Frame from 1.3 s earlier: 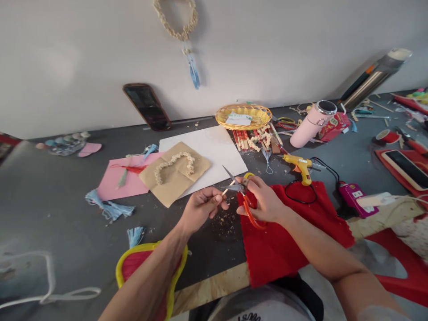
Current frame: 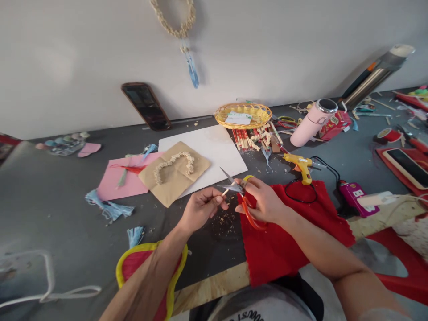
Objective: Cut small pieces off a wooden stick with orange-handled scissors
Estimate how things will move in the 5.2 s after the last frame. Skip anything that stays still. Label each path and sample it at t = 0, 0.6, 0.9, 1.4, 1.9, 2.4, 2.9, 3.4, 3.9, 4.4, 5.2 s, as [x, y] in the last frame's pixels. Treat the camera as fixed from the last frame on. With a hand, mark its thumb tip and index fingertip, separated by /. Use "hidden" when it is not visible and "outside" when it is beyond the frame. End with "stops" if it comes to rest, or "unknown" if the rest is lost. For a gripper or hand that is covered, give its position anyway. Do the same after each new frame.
orange and yellow handled scissors: [244, 193] [244, 193] [244, 194] [244, 197] [244, 193] [244, 194] [244, 192] [245, 195] [247, 197] [244, 201] [253, 210]
thin wooden stick: [223, 194] [223, 194] [224, 195] [223, 199] [222, 194] [223, 195] [223, 193] [224, 194] [225, 193] [205, 198] [207, 200]
left hand: [226, 196]/[223, 201] [226, 196]/[224, 200] [226, 197]/[224, 202] [225, 202]/[224, 208] [226, 196]/[223, 197] [227, 198]/[224, 200] [228, 196]/[224, 198] [225, 197]/[225, 201] [226, 198]/[224, 200] [221, 193]/[223, 188] [220, 195]/[219, 197]
right hand: [236, 212]/[234, 181] [237, 208]/[235, 180] [237, 210]/[235, 181] [237, 215]/[232, 186] [236, 208]/[235, 179] [236, 209]/[235, 182] [237, 210]/[236, 180] [237, 210]/[236, 186] [242, 205]/[232, 191] [253, 190]/[227, 204] [275, 210]/[232, 220]

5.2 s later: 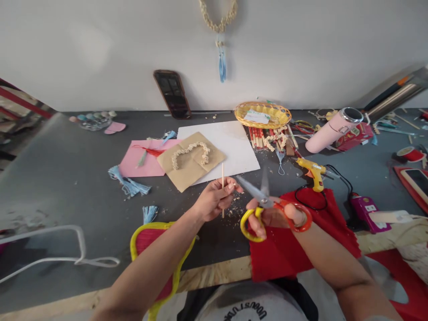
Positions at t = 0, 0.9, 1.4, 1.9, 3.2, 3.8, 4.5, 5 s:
orange and yellow handled scissors: [269, 205] [254, 194] [255, 195] [254, 193] [254, 192] [251, 194] [253, 191] [260, 181]
right hand: [292, 207]/[247, 211] [245, 207]/[244, 182] [245, 207]/[246, 183] [246, 204]/[246, 180] [245, 205]/[246, 181] [244, 207]/[244, 185] [246, 201]/[247, 180] [253, 188]/[257, 172]

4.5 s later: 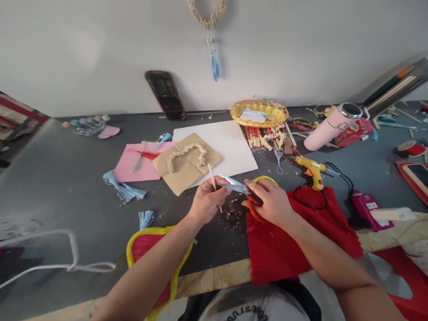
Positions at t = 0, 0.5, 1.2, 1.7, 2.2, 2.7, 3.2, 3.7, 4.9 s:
orange and yellow handled scissors: [251, 193] [258, 182] [265, 175] [311, 167] [291, 173] [276, 178] [270, 181] [278, 182] [260, 188]
thin wooden stick: [215, 187] [213, 188] [207, 183] [208, 184] [207, 183] [211, 186] [209, 185] [208, 185] [214, 188]
left hand: [233, 189]/[227, 187] [235, 188]/[229, 187] [222, 173]/[218, 176] [222, 175]/[219, 174] [219, 173]/[219, 173] [222, 186]/[224, 175] [213, 174]/[224, 173] [203, 164]/[218, 164] [223, 183]/[227, 177]
right hand: [243, 203]/[244, 181] [251, 190]/[255, 172] [258, 182]/[261, 166] [301, 170]/[299, 151] [285, 174]/[282, 162] [276, 177]/[265, 171] [269, 186]/[259, 175] [265, 188]/[270, 170] [254, 194]/[255, 175]

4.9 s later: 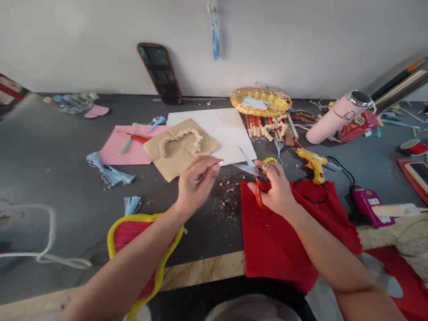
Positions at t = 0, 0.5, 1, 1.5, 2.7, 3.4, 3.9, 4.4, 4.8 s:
orange and yellow handled scissors: [258, 177] [251, 184] [250, 184] [258, 173] [270, 166] stops
thin wooden stick: [207, 173] [213, 182] [215, 180] [214, 180] [205, 171] [204, 172] [205, 172] [223, 188] [224, 204]
left hand: [217, 167]/[223, 162] [229, 178]/[232, 175] [228, 177]/[232, 177] [227, 174]/[230, 174] [218, 167]/[223, 164] [218, 168]/[223, 166] [220, 171]/[224, 167] [236, 183]/[240, 176] [244, 188]/[245, 184]
right hand: [251, 184]/[253, 162] [243, 193]/[244, 171] [243, 195]/[243, 172] [253, 181]/[255, 161] [232, 183]/[228, 182] [236, 184]/[233, 186] [247, 177]/[243, 176] [249, 181]/[248, 180] [249, 181]/[246, 180]

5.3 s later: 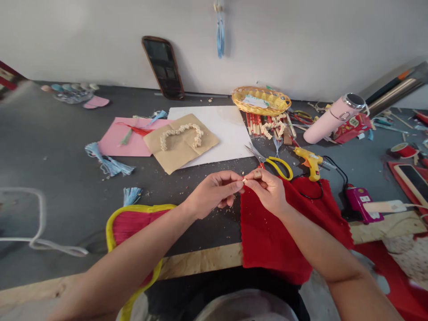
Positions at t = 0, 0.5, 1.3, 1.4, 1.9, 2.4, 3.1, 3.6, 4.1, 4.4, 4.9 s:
thin wooden stick: [225, 192] [229, 189] [232, 187] stops
small cut wooden piece: [244, 180] [252, 176] [244, 181] stops
left hand: [245, 183]/[243, 185] [245, 182]/[240, 189] [246, 183]/[244, 190] [247, 182]/[244, 189] [245, 184]/[244, 188] [246, 182]/[240, 192] [245, 183]/[239, 194] [246, 183]/[239, 195] [245, 182]/[240, 193] stops
right hand: [246, 181]/[245, 180] [255, 179]/[251, 172] [247, 182]/[242, 180] stops

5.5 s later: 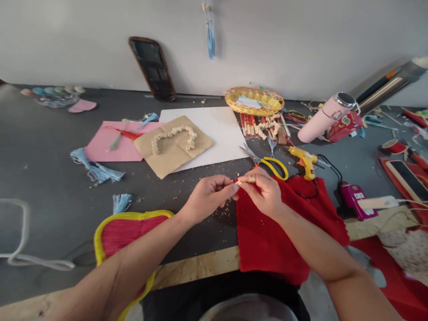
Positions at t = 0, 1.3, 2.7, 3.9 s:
thin wooden stick: [228, 188] [228, 188] [228, 188] [215, 178]
left hand: [240, 185]/[235, 194] [240, 185]/[236, 193] [238, 185]/[235, 195] [229, 170]/[224, 180]
right hand: [242, 183]/[238, 181] [242, 182]/[239, 181] [241, 183]/[238, 182] [260, 175]/[265, 158]

